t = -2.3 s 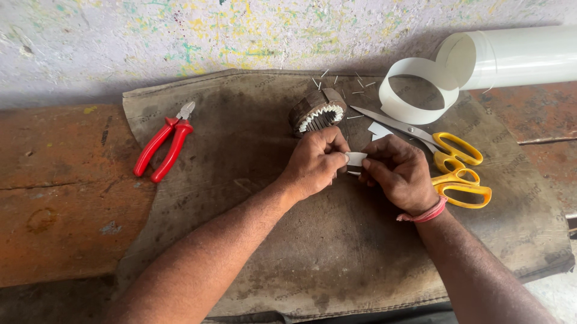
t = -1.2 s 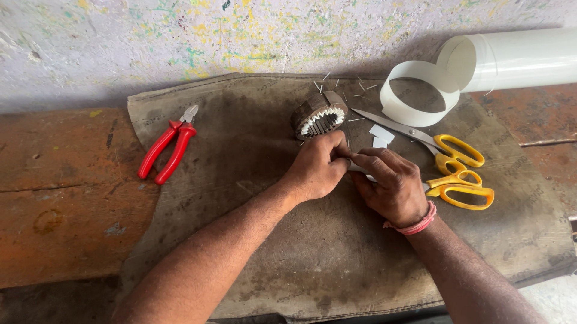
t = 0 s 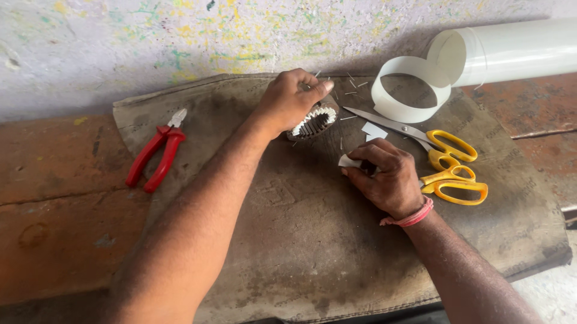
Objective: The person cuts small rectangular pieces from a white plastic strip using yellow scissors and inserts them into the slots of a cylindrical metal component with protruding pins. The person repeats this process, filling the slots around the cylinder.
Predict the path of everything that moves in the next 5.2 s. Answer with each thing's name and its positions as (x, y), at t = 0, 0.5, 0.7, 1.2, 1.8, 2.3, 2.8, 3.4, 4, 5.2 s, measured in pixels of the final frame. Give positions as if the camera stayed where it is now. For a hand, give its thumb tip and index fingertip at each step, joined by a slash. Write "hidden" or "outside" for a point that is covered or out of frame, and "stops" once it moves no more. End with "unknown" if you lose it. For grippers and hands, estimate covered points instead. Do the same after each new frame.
cylindrical slotted metal stator: (312, 118) (287, 127) (297, 108) (302, 110) (307, 114) (307, 116) (308, 116) (306, 117) (308, 117) (307, 111)
small white plastic piece: (349, 161) (327, 149) (318, 124) (314, 120) (310, 125) (313, 125) (315, 124) (318, 126) (313, 127) (312, 126)
left hand: (327, 90)/(316, 93) (313, 96)/(300, 97) (292, 66)/(290, 77) (293, 75)/(294, 80) (310, 85)/(307, 87) (313, 86)/(311, 89) (315, 88)/(313, 89) (314, 86)/(311, 85) (317, 88)/(314, 90) (291, 114)/(298, 107)
right hand: (345, 171)/(351, 155) (326, 158)/(330, 146) (317, 131)/(322, 121) (315, 125)/(320, 120) (313, 127)/(318, 127) (313, 129)/(316, 127) (318, 131)/(321, 121) (328, 136)/(327, 123) (319, 131)/(318, 122) (319, 128)/(324, 84)

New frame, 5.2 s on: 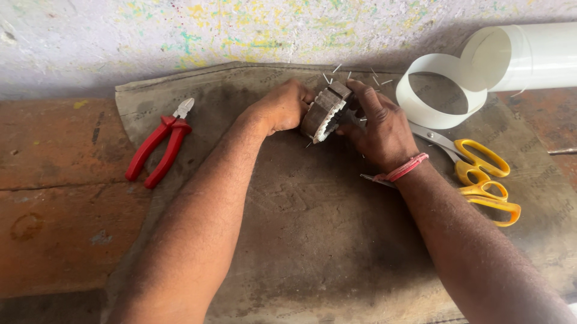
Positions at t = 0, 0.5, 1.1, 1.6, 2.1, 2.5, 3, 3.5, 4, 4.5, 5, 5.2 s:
left hand: (308, 114)/(316, 106) (309, 114)/(318, 108) (315, 109)/(317, 107) (311, 112)/(314, 110) (310, 111)/(314, 108) (301, 114)/(315, 104) (310, 117)/(316, 108) (301, 111)/(312, 106) (305, 113)/(315, 109) (291, 119)/(309, 117) stops
right hand: (338, 131)/(350, 84) (337, 130)/(351, 86) (338, 125)/(350, 107) (339, 125)/(347, 110) (341, 125)/(347, 109) (341, 132)/(347, 108) (340, 129)/(350, 108) (340, 130)/(350, 106) (341, 128)/(352, 105) (344, 127)/(354, 108) stops

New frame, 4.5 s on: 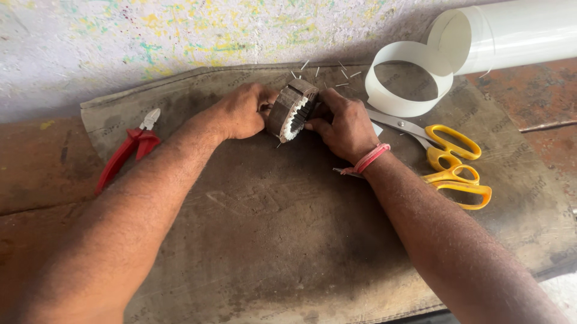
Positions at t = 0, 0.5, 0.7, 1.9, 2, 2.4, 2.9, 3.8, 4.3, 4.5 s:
cylindrical slotted metal stator: (292, 111) (293, 110) (294, 109) (283, 114) stops
small white plastic piece: hidden hidden hidden (357, 146) (357, 146) (357, 146) (357, 146) (358, 145) (338, 172) (335, 164)
left hand: (259, 120)/(276, 116) (259, 117)/(276, 114) (260, 119)/(278, 114) (279, 89)/(282, 57) (283, 86)/(284, 61) (277, 87)/(279, 73) (264, 75)/(268, 67) (254, 66)/(256, 66) (344, 148)/(347, 134) (335, 151)/(338, 142)
right hand: (310, 123)/(318, 102) (309, 125)/(318, 107) (309, 125)/(320, 104) (343, 96)/(351, 84) (339, 98)/(347, 86) (347, 103)/(358, 94) (362, 131)/(365, 115) (362, 143)/(363, 117) (347, 161)/(351, 143) (343, 162)/(351, 140)

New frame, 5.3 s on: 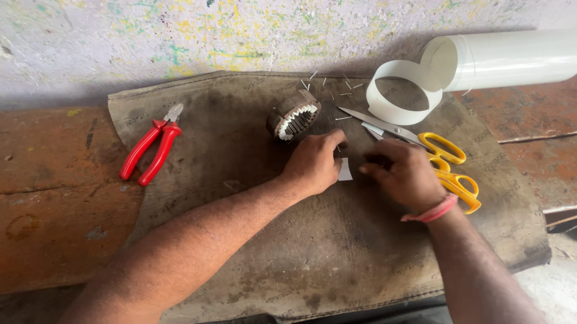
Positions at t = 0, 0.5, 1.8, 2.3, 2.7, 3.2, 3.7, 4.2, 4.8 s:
yellow-handled scissors: (438, 176) (428, 174) (428, 174) (428, 174) (428, 174) (422, 166) (426, 186) (424, 183) (425, 177)
small white plastic piece: (344, 170) (344, 174) (344, 175) (343, 175) (345, 175) (344, 173) (350, 174) (356, 159) (352, 162)
left hand: (340, 160)/(342, 144) (339, 160)/(342, 141) (335, 162)/(340, 149) (336, 162)/(341, 151) (330, 166)/(339, 158) (341, 173)/(341, 156) (351, 166)/(352, 130) (341, 153)/(343, 142) (336, 156)/(344, 133)
right hand: (362, 169)/(367, 154) (347, 170)/(339, 153) (349, 172)/(347, 166) (349, 172)/(346, 167) (357, 175)/(350, 170) (398, 156)/(400, 146) (382, 172)/(385, 168) (369, 167)/(380, 169) (366, 160)/(381, 165)

